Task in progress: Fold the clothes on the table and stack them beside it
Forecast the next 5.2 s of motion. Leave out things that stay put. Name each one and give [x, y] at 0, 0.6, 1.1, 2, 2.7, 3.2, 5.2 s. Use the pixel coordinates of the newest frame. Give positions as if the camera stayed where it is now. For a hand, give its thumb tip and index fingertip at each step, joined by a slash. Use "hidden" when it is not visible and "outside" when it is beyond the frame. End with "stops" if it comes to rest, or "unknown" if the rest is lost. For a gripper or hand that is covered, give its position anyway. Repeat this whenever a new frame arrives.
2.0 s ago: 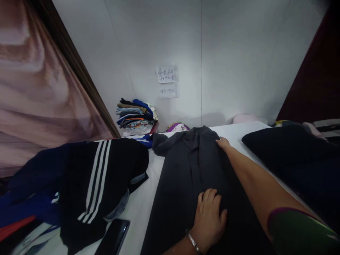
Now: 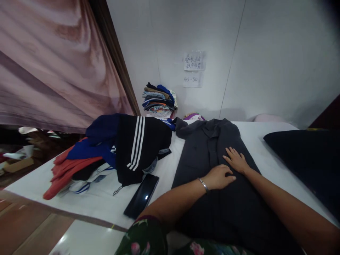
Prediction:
dark gray coat: [214, 164] [213, 164] [213, 163] [214, 172] [235, 173] [238, 176] [229, 164]
left hand: [233, 177]/[232, 173] [179, 124]/[174, 126] [191, 121]/[191, 119] [183, 172]/[180, 167] [228, 183]/[223, 171] [219, 157]/[221, 160] unknown
right hand: [225, 157]/[225, 149] [223, 157]/[225, 149] [223, 156]/[225, 149] [233, 139]/[232, 141] [260, 94]/[265, 92] [269, 112]/[275, 110] [220, 167]/[225, 158]

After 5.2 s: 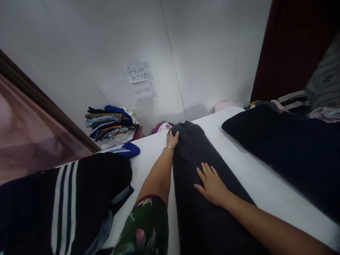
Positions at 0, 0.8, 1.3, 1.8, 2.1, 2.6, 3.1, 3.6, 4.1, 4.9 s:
dark gray coat: [202, 174] [201, 172] [202, 184] [208, 191] [208, 196] [174, 220] [168, 224] [204, 204] [216, 205] [201, 194]
right hand: [194, 185]/[197, 169] [194, 185]/[195, 169] [194, 184]/[196, 168] [225, 166]/[226, 158] [221, 175]/[223, 175] [206, 183]/[205, 183] unknown

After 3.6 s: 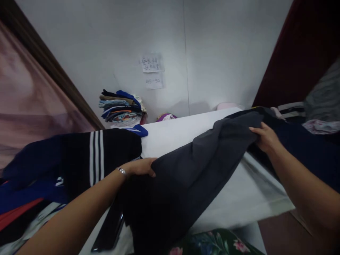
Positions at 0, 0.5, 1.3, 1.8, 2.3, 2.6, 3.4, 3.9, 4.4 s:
dark gray coat: [199, 166] [207, 172] [196, 167] [195, 168] [194, 170] [194, 170] [202, 169] [202, 169] [198, 170]
left hand: [155, 177]/[165, 169] [158, 165]/[165, 161] unknown
right hand: [247, 130]/[249, 124] [274, 154]/[276, 149] [264, 172]/[264, 168] [228, 144]/[217, 138] [232, 158]/[227, 156] [223, 135]/[223, 129] [217, 137]/[215, 132] [213, 149]/[211, 147] [213, 148]/[213, 142]

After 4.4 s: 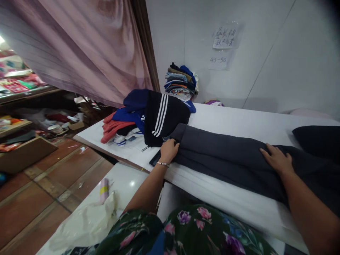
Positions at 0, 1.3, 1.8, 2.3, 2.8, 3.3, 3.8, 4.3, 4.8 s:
dark gray coat: [234, 159] [229, 158] [225, 155] [224, 155] [223, 152] [223, 155] [225, 155] [220, 153] [221, 154]
left hand: [178, 143]/[176, 142] [193, 142]/[191, 136] [192, 142]/[189, 135] [192, 141]/[189, 135] [201, 149]/[206, 144] [195, 140]/[202, 137] [190, 148]/[200, 144] [206, 138]/[205, 132] [197, 142]/[202, 141]
right hand: [262, 150]/[264, 145] [258, 149]/[258, 145] [288, 149]/[286, 146] [319, 160]/[310, 157] [296, 170]/[280, 157] [291, 175]/[277, 160] [289, 183]/[275, 168] [269, 142]/[273, 135] [275, 149]/[280, 146]

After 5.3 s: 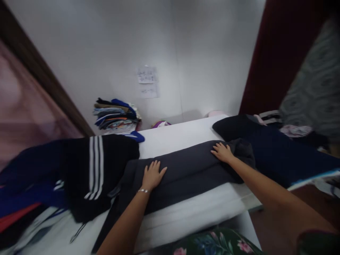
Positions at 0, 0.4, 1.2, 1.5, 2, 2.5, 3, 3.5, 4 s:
dark gray coat: [186, 170] [195, 170] [190, 169] [190, 171] [189, 171] [189, 171] [189, 173] [187, 173] [189, 176]
left hand: [164, 168]/[160, 162] [164, 172]/[158, 168] [123, 188]/[119, 186] [128, 181]/[124, 180] [125, 180]/[126, 184] [124, 188]/[123, 188] [132, 224]/[126, 223] [124, 207]/[128, 206] [118, 215]/[114, 223]
right hand: [211, 150]/[212, 147] [189, 165]/[187, 158] [191, 167]/[187, 158] [189, 175]/[185, 169] [189, 172]/[186, 168] [189, 174]/[185, 169] [187, 192]/[181, 190] [188, 189]/[183, 189] [187, 200]/[180, 194]

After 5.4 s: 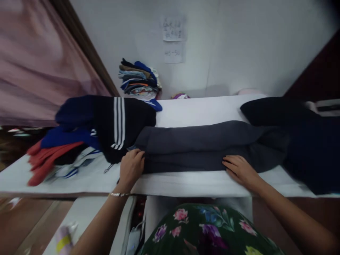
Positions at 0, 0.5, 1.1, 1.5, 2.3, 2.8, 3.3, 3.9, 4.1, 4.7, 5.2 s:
left hand: [144, 157]/[145, 152] [151, 155]/[152, 154] [149, 159]/[151, 159] [148, 160]/[152, 159] [165, 149]/[162, 141] [159, 130]/[161, 127] [162, 131]/[160, 128] [136, 149]/[134, 151] [141, 148]/[135, 150] [145, 147]/[139, 146] [145, 138]/[149, 146]
right hand: [228, 168]/[221, 164] [249, 170]/[245, 159] [256, 163]/[245, 155] [263, 167]/[252, 154] [228, 143]/[229, 135] [231, 146]/[228, 139] [231, 146]/[228, 140] [199, 144]/[197, 134] [196, 148]/[194, 140] stops

